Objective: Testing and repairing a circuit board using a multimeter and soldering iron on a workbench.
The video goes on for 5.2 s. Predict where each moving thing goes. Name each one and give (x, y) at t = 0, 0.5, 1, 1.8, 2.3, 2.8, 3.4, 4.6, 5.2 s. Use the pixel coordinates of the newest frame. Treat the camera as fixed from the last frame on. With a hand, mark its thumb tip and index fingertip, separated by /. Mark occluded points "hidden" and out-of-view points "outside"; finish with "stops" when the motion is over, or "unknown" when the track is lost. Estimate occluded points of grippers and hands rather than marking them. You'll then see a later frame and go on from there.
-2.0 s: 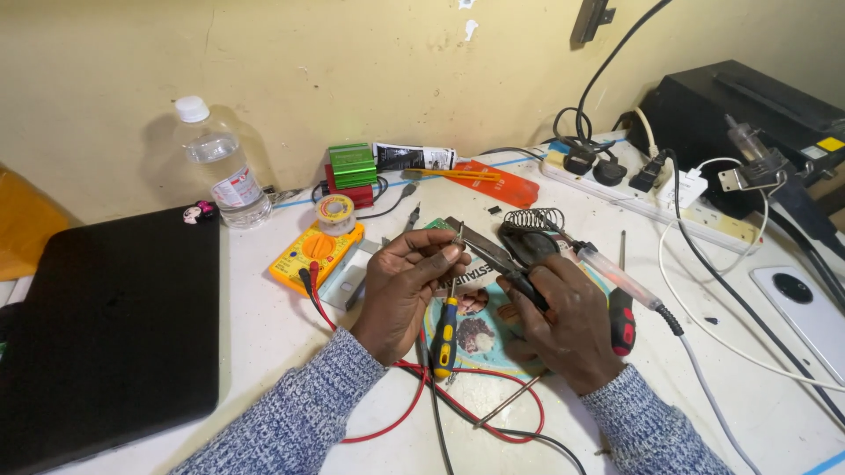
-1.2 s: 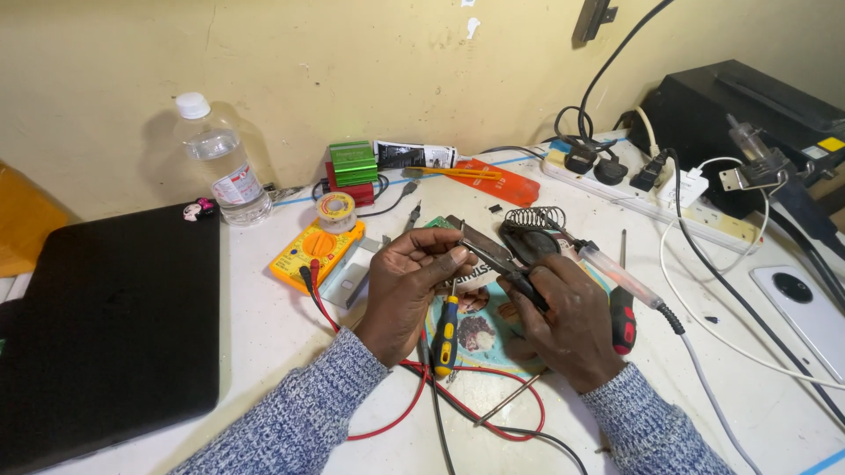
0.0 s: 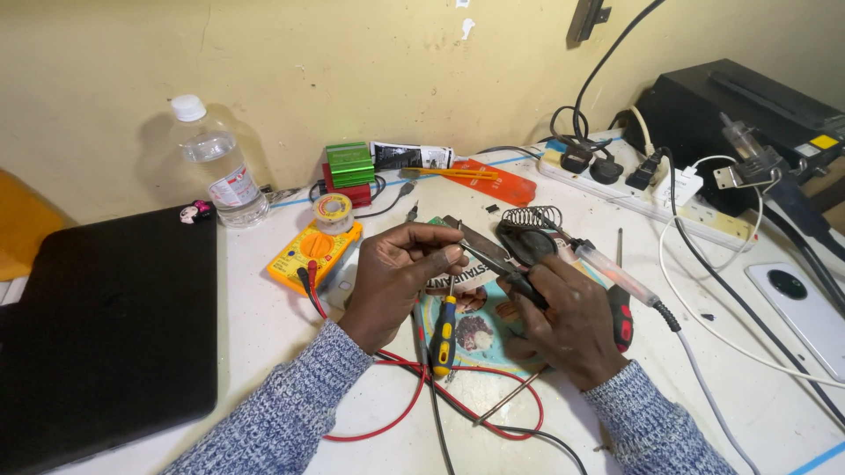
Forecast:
black-handled pliers: (519, 281) (526, 275) (525, 277) (506, 286) (514, 298) stops
soldering iron with clear handle: (609, 269) (609, 269) (609, 269) (609, 269) (607, 258) (629, 290) (581, 298) (586, 299) (591, 300)
small black electronic component: (459, 243) (461, 243) (461, 247) (447, 238) (463, 246) (468, 254) (463, 256) (466, 263) (456, 245)
red and black screwdriver: (619, 302) (619, 302) (619, 302) (619, 302) (624, 292) (630, 279) (699, 292) stops
left hand: (460, 251)/(460, 233) (462, 253)/(456, 236) (466, 255)/(459, 238) (443, 241)/(444, 227) (457, 257)/(458, 237) (462, 265)/(460, 248) (464, 268)/(459, 255) (470, 273)/(461, 259) (452, 249)/(454, 257)
right hand: (511, 287)/(536, 301) (507, 277)/(528, 297) (513, 279)/(532, 298) (504, 298)/(536, 302) (654, 232)/(598, 278) (604, 275)/(601, 274) (565, 306)/(562, 282) (567, 305)/(560, 285) (573, 302)/(571, 278)

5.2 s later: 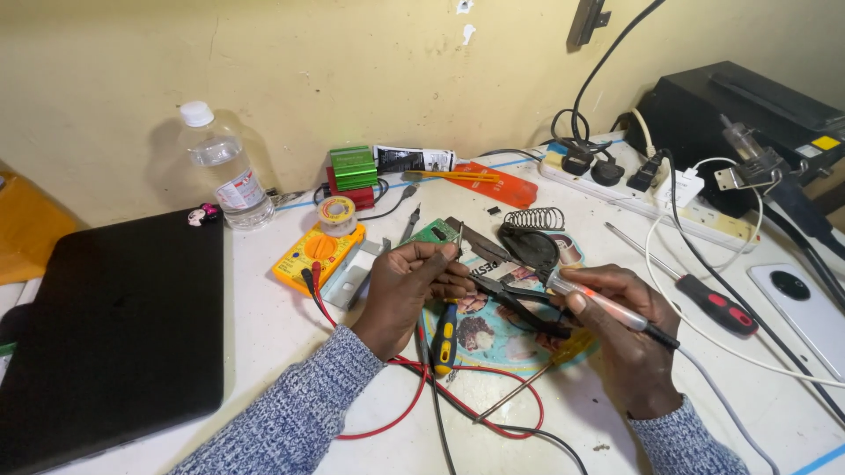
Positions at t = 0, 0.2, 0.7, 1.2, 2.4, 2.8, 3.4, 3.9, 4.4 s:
soldering iron with clear handle: (590, 298) (580, 300) (577, 304) (572, 305) (596, 243) stops
small black electronic component: (457, 245) (453, 243) (455, 244) (457, 245) (482, 266) hidden hidden hidden (476, 323)
green circuit board: (430, 235) (430, 235) (430, 235) (430, 235) (430, 235) (439, 228) (430, 236) (452, 236) (465, 241)
left hand: (453, 249)/(456, 257) (450, 246)/(452, 257) (452, 247)/(452, 258) (453, 247)/(454, 260) (477, 271)/(473, 257) (457, 257)/(463, 254) (430, 255)/(425, 212) (430, 216)/(461, 235) (456, 229)/(469, 244)
right hand: (572, 300)/(570, 277) (562, 303)/(555, 281) (560, 304)/(553, 283) (556, 302)/(548, 285) (501, 286)/(505, 251) (509, 283)/(507, 273) (497, 289)/(495, 283) (471, 327)/(469, 319) (487, 300)/(484, 288)

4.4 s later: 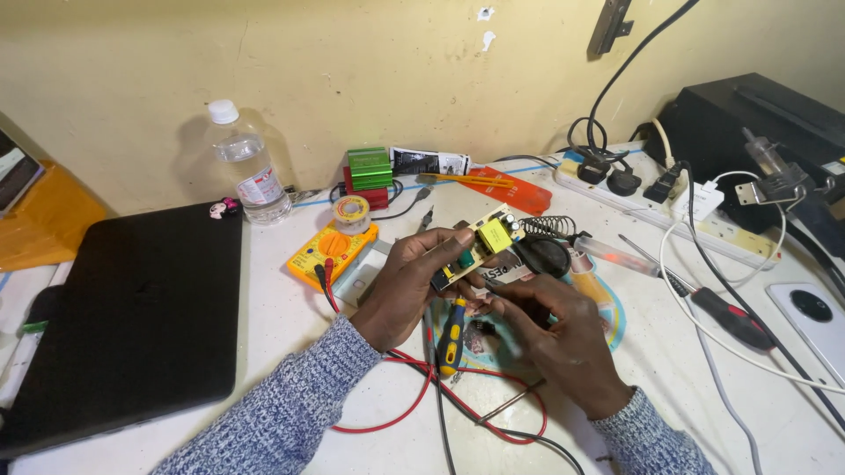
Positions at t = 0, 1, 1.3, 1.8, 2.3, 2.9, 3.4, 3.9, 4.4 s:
small black electronic component: (485, 327) (485, 327) (485, 327) (485, 327) (485, 327) (482, 335) (479, 342) (474, 351) (474, 351)
green circuit board: (475, 247) (495, 279) (504, 280) (471, 248) (444, 244) (465, 254) (446, 241) (451, 253) (458, 270)
yellow and gray screwdriver: (454, 326) (454, 326) (454, 326) (454, 326) (454, 326) (454, 326) (443, 338) (534, 277) (521, 279)
left hand: (467, 234)/(480, 249) (493, 287)/(500, 275) (487, 298)/(499, 274) (474, 264)/(464, 216) (447, 251)/(431, 215) (468, 257)/(464, 230) (449, 247)/(446, 232) (454, 256)/(439, 235) (463, 274)/(451, 257)
right hand: (495, 306)/(492, 294) (519, 290)/(519, 267) (521, 304)/(525, 259) (513, 294)/(540, 245) (515, 311)/(507, 302) (512, 339)/(499, 325) (477, 363)/(439, 339) (543, 308)/(535, 282) (502, 321)/(498, 308)

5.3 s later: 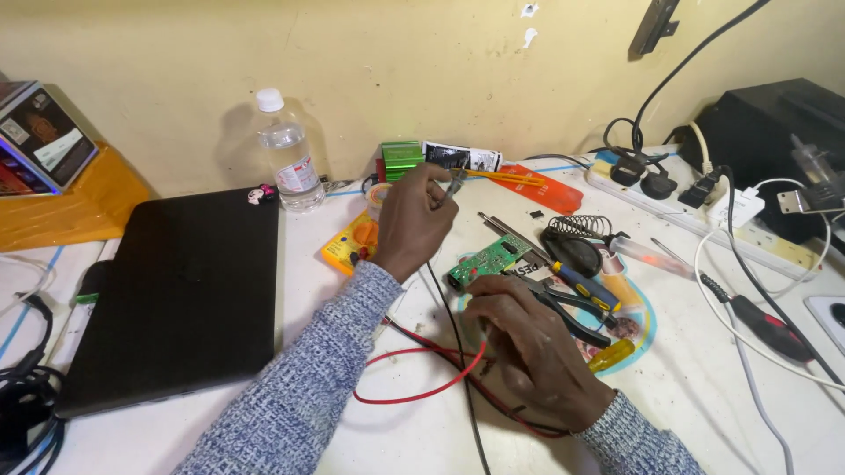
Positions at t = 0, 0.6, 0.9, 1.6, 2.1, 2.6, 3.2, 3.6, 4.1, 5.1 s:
multimeter probe with black lead: (446, 191) (426, 158) (446, 190) (414, 195) (424, 204) (430, 197) (422, 182) (454, 242) (437, 242) (439, 240)
multimeter probe with red lead: (509, 303) (550, 272) (546, 259) (490, 291) (459, 302) (391, 277) (545, 224) (532, 238) (563, 240) (553, 241)
left hand: (445, 201)/(449, 185) (402, 177)/(439, 146) (437, 203)/(451, 173) (409, 206)/(412, 173) (420, 214)/(422, 184) (434, 209)/(430, 184) (422, 181)/(443, 184) (442, 238)/(463, 239) (428, 233)/(451, 233) (427, 235)/(451, 234)
right hand: (504, 354)/(470, 317) (543, 274)/(536, 260) (533, 292)/(517, 260) (506, 353)/(493, 333) (457, 335)/(458, 331) (416, 313)/(391, 306) (516, 267)/(515, 246) (495, 277)/(502, 254) (500, 274)/(533, 229) (492, 273)/(523, 229)

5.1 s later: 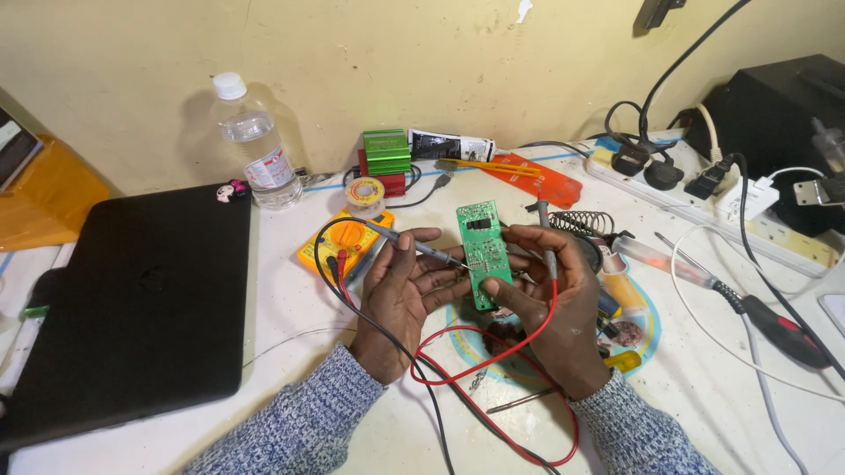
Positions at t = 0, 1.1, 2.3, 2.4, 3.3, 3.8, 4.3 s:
green circuit board: (485, 255) (477, 266) stops
multimeter probe with red lead: (547, 241) (535, 244) (528, 245) (527, 246) (521, 244) (522, 298) (503, 310)
left hand: (407, 236)/(434, 233) (407, 230)/(426, 224) (420, 241)/(438, 240) (419, 241)/(438, 241) (445, 259)/(445, 252) (448, 255)/(444, 254) (446, 258)/(438, 260)
right hand: (479, 278)/(514, 228) (483, 287)/(507, 234) (495, 282)/(499, 240) (496, 282)/(499, 240) (499, 272)/(490, 239) (504, 287)/(503, 272) (487, 306)/(495, 308)

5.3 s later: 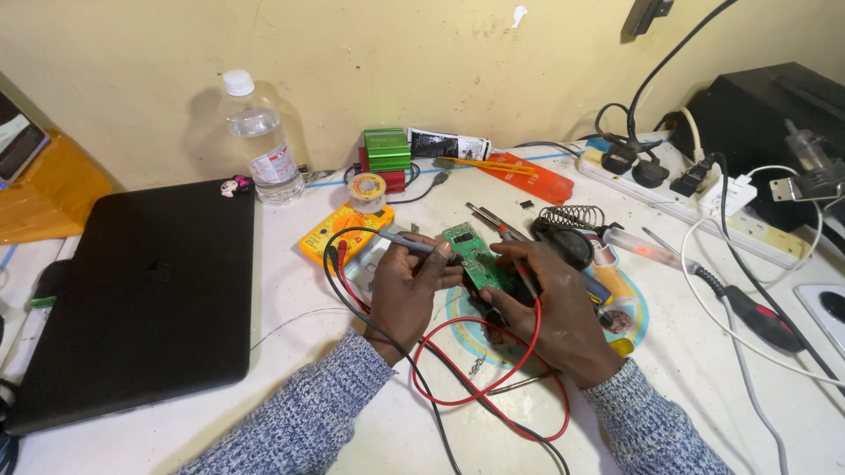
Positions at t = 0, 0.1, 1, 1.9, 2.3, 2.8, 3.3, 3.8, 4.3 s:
multimeter probe with red lead: (516, 259) (517, 259) (520, 259) (521, 267) (521, 268) (531, 266) stops
right hand: (483, 287)/(494, 240) (482, 288)/(494, 239) (474, 304)/(502, 230) (466, 310)/(501, 235) (474, 312)/(501, 241) (485, 301)/(509, 239) (488, 300)/(511, 237) stops

